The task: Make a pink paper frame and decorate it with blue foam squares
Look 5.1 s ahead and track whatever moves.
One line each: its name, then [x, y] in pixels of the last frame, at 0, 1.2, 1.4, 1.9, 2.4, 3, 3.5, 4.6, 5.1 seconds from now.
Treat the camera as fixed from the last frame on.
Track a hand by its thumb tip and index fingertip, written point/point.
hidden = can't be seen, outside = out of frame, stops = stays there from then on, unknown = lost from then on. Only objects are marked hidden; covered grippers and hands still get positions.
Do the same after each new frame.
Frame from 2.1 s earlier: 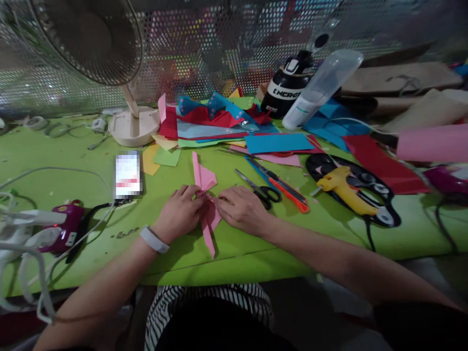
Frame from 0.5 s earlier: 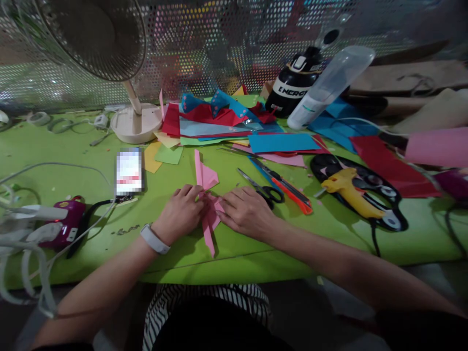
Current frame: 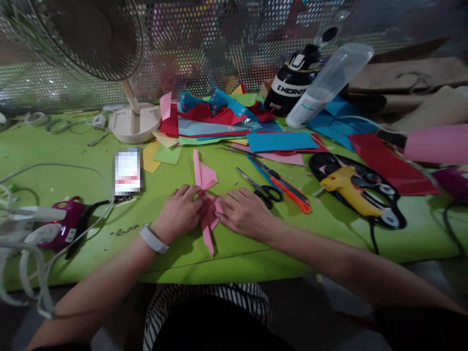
left hand: [208, 206]/[205, 200] [206, 196]/[206, 191] [210, 193]/[202, 189] [208, 194]/[203, 188] [207, 194]/[204, 187] [204, 192]/[204, 187] stops

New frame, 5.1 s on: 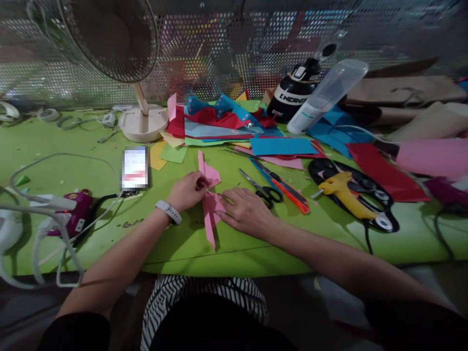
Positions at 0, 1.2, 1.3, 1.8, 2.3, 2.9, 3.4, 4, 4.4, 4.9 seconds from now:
folded pink paper: [208, 197] [208, 198] [208, 197] [208, 197] [208, 198] [208, 200] [208, 200] [209, 197] [207, 196] [200, 188]
left hand: [208, 189]/[207, 185] [206, 189]/[208, 186] [207, 189]/[207, 186] [207, 190]/[207, 186] [207, 191]/[207, 186] [206, 192]/[207, 187] [208, 190]/[207, 188] [207, 189]/[206, 186] [205, 188]/[206, 184] [198, 174]/[194, 172]
right hand: [216, 211]/[218, 199] [217, 212]/[219, 199] [217, 212]/[219, 199] [217, 211]/[218, 199] [216, 211]/[218, 199] [219, 208]/[220, 201] [212, 202]/[230, 206] [212, 202]/[234, 203] [222, 196]/[240, 200] [212, 184]/[217, 185]

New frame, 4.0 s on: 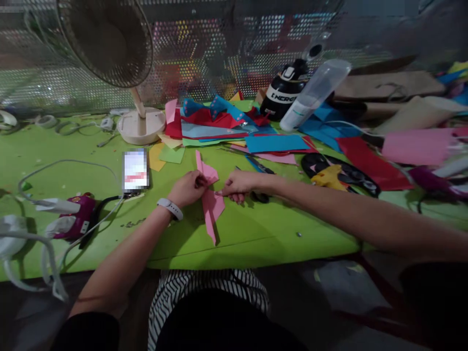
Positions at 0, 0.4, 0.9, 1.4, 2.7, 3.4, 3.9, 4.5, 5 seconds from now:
folded pink paper: [208, 195] [206, 194] [199, 186] [197, 189] [208, 180] [221, 189] [224, 192] [208, 179] [203, 184]
left hand: [206, 187]/[205, 184] [204, 187]/[205, 183] [196, 173]/[192, 171] [210, 187]/[206, 189] [213, 176]/[212, 176] [227, 194]/[226, 198] [230, 199]/[218, 208] [214, 176]/[212, 182] [211, 172]/[200, 185]
right hand: [211, 199]/[232, 199] [220, 193]/[238, 196] [210, 182]/[215, 183] [233, 162]/[233, 153] [221, 171]/[219, 174] [215, 187]/[216, 182] [217, 181]/[218, 180] [256, 144]/[229, 147] [218, 197]/[204, 200]

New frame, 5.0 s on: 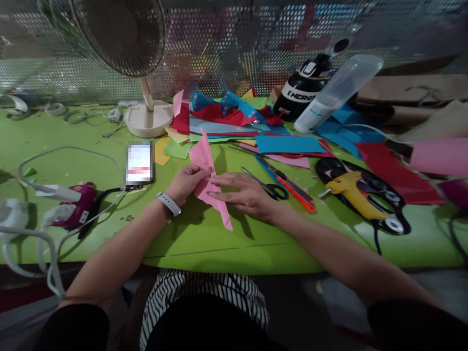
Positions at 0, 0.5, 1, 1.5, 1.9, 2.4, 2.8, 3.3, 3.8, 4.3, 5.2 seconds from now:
folded pink paper: [208, 181] [214, 192] [216, 194] [216, 193] [205, 188] [207, 188] [202, 176] [202, 173] [196, 174] [198, 175] [194, 173]
left hand: [217, 170]/[205, 182] [209, 180]/[212, 168] [216, 192]/[212, 178] [213, 193]/[210, 188] [206, 172]/[190, 153] [217, 184]/[213, 181] [206, 167]/[202, 168] [207, 171]/[205, 171] [202, 168]/[199, 169] [203, 170]/[203, 170] [200, 168]/[200, 166]
right hand: [223, 197]/[207, 199] [228, 212]/[213, 209] [214, 167]/[218, 157] [209, 169]/[218, 167] [204, 162]/[214, 161] [209, 168]/[217, 167] [212, 164]/[214, 167] [206, 181]/[210, 184] [215, 188]/[204, 189] [212, 193]/[202, 190] [208, 197]/[198, 194]

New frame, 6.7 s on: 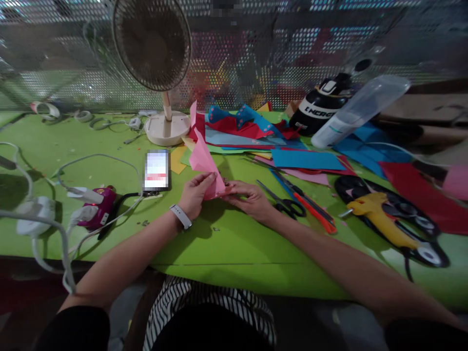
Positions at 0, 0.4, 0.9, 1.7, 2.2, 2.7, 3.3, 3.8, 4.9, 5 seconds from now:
folded pink paper: [209, 176] [211, 175] [220, 172] [219, 176] [218, 178] [218, 179] [220, 184] [222, 191] stops
left hand: [218, 175]/[216, 175] [220, 173]/[217, 175] [229, 167]/[225, 170] [230, 176]/[226, 178] [227, 177]/[228, 181] [227, 178]/[228, 182] [229, 178]/[225, 186] [216, 197]/[226, 191] [216, 215]/[224, 207] [216, 215]/[224, 207]
right hand: [223, 201]/[218, 193] [224, 198]/[219, 192] [231, 193]/[226, 189] [232, 199]/[228, 199] [233, 204]/[227, 201] [233, 205]/[227, 202] [236, 209]/[229, 207] [233, 218]/[226, 217] [231, 206]/[233, 212] [232, 204]/[233, 209]

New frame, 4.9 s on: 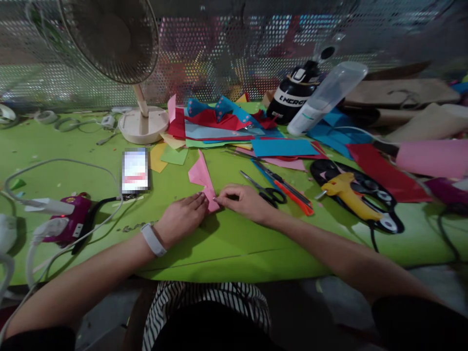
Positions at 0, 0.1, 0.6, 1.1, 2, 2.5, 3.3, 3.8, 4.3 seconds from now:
left hand: [201, 212]/[209, 204] [202, 213]/[209, 203] [204, 212]/[211, 202] [210, 216]/[213, 199] [220, 230]/[212, 194] [220, 233]/[216, 198] [219, 233]/[218, 200] unknown
right hand: [215, 202]/[218, 208] [216, 200]/[217, 205] [229, 227]/[207, 207] [220, 207]/[215, 207] [219, 195]/[224, 199] [218, 193]/[223, 196] [218, 195]/[223, 198] [217, 195]/[211, 184] [218, 194]/[211, 188]

